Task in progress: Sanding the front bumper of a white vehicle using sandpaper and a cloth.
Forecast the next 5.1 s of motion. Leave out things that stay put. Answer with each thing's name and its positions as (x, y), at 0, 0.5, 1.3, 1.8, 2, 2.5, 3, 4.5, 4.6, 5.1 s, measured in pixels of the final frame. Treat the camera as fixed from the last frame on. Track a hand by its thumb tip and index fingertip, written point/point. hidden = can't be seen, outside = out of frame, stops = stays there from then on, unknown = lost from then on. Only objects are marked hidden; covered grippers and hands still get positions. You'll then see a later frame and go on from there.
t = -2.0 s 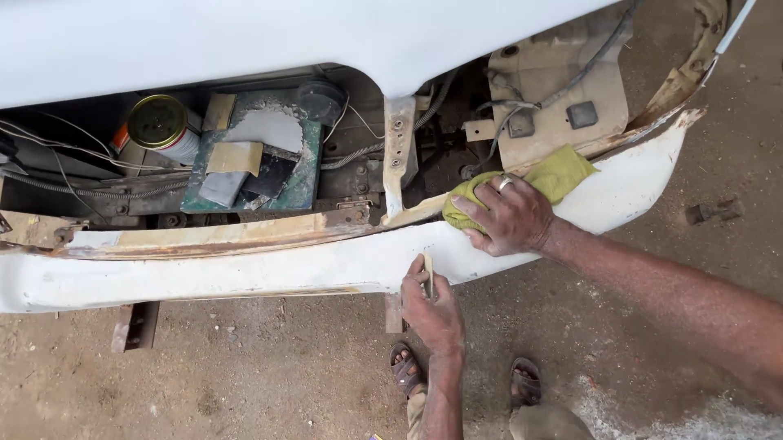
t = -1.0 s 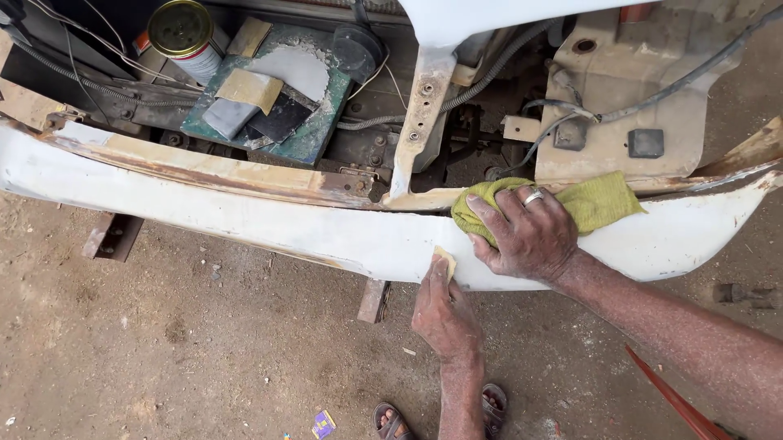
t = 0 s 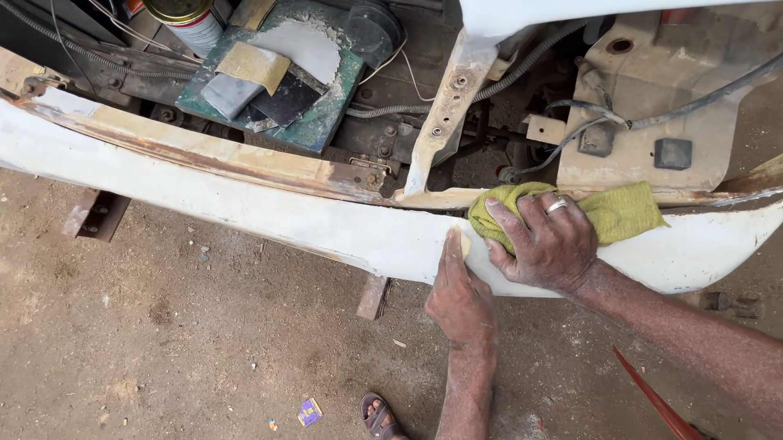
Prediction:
folded piece of tan sandpaper: (461, 242) (448, 254) (467, 218) (474, 258) (470, 204) (447, 247) (457, 199) (431, 320) (418, 304) (409, 305)
yellow-green cloth: (573, 211) (561, 212) (569, 213) (598, 205) (579, 210) (553, 179) (552, 190) (522, 204) (523, 208) (528, 208)
left hand: (463, 261)/(447, 230) (452, 271)/(439, 248) (474, 242)/(460, 214) (476, 282)/(465, 248) (476, 230)/(458, 209) (453, 261)/(437, 239) (463, 220)/(442, 200) (430, 326)/(417, 320) (420, 311)/(404, 304) (421, 297)/(409, 291)
right hand: (493, 238)/(493, 198) (488, 236)/(490, 197) (493, 241)/(492, 201) (509, 221)/(519, 184) (494, 226)/(507, 191) (480, 207)/(478, 168) (481, 216)/(482, 177) (472, 210)/(479, 175) (474, 213)/(478, 178) (477, 216)/(480, 178)

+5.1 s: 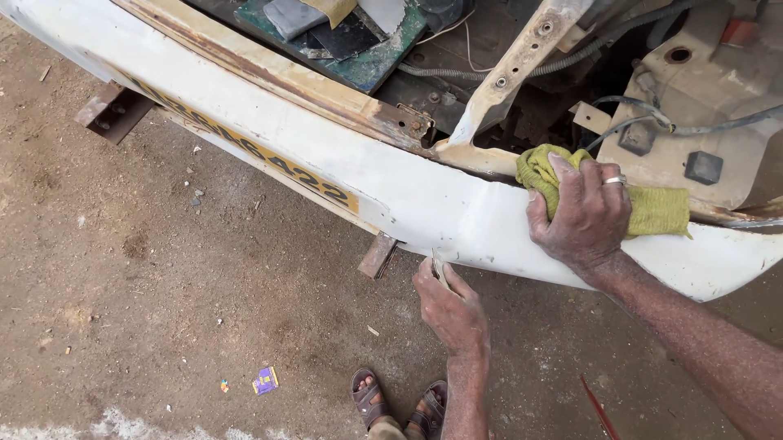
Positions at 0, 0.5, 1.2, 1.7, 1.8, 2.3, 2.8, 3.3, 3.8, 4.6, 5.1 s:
folded piece of tan sandpaper: (440, 271) (459, 275) (473, 237) (482, 210) (497, 233) hidden hidden hidden (466, 217) hidden hidden
yellow-green cloth: (599, 196) (617, 204) (630, 233) (601, 184) (601, 161) (589, 170) (593, 176) (587, 163) (587, 150) (582, 179) (578, 189)
left hand: (456, 266)/(442, 259) (455, 271)/(447, 257) (485, 267)/(473, 244) (494, 244)/(486, 216) (496, 248)/(488, 227) (479, 199)/(466, 179) (494, 246)/(482, 222) (481, 213)/(469, 194) (468, 227)/(455, 209) (472, 237)/(462, 218) (482, 210)/(471, 188)
right hand: (538, 195)/(560, 155) (545, 200)/(569, 157) (581, 266)/(579, 224) (536, 196)/(539, 152) (531, 170)/(546, 127) (523, 189)/(528, 149) (528, 194)/(535, 154) (518, 184)/(524, 137) (521, 168)/(533, 122) (522, 189)/(530, 144) (521, 195)/(534, 158)

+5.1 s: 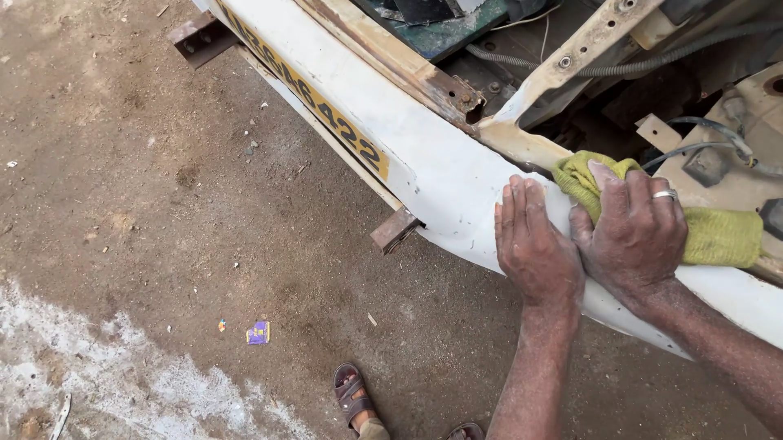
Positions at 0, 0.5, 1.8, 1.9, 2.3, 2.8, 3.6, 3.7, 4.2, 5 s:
folded piece of tan sandpaper: hidden (512, 229) (523, 200) (496, 244) (510, 233) (528, 219) hidden hidden hidden (514, 222)
yellow-green cloth: (648, 213) (645, 205) (640, 195) (645, 192) (649, 195) (654, 172) (641, 189) (635, 194) (652, 196) (628, 209)
left hand: (527, 218)/(519, 191) (510, 252)/(505, 226) (517, 229)/(511, 202) (508, 253)/(500, 230) (523, 223)/(515, 200) (529, 240)/(528, 215) (518, 223)/(513, 201) (524, 199)/(515, 175) (522, 251)/(524, 227) (516, 232)/(508, 206)
right hand: (576, 210)/(601, 168) (577, 202)/(593, 157) (579, 195)/(591, 150) (576, 192)/(591, 146) (579, 194)/(594, 149) (585, 186)/(599, 131) (578, 189)/(589, 144) (565, 197)/(585, 152) (582, 196)/(598, 149) (576, 209)/(585, 163)

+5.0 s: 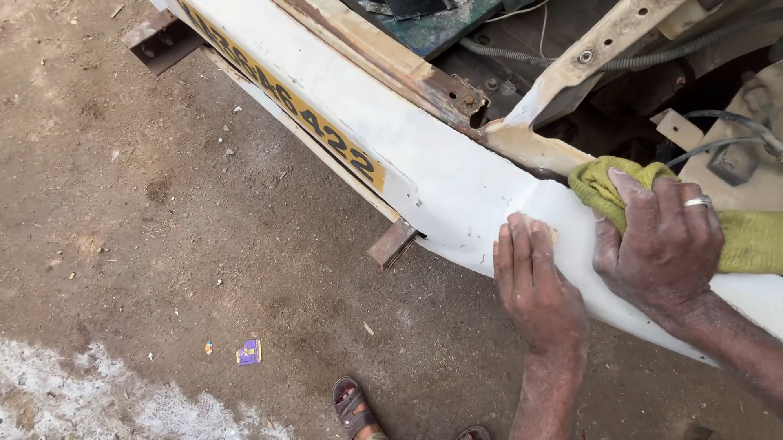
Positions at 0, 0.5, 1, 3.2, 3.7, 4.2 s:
folded piece of tan sandpaper: (546, 232) (531, 246) (565, 197) hidden hidden (505, 373)
yellow-green cloth: (675, 218) (685, 208) (663, 218) hidden hidden (456, 403)
left hand: (548, 243)/(538, 216) (538, 269)/(536, 241) (550, 232)/(546, 207) unknown
right hand: (613, 217)/(627, 170) (619, 204)/(642, 160) (609, 213)/(625, 176) unknown

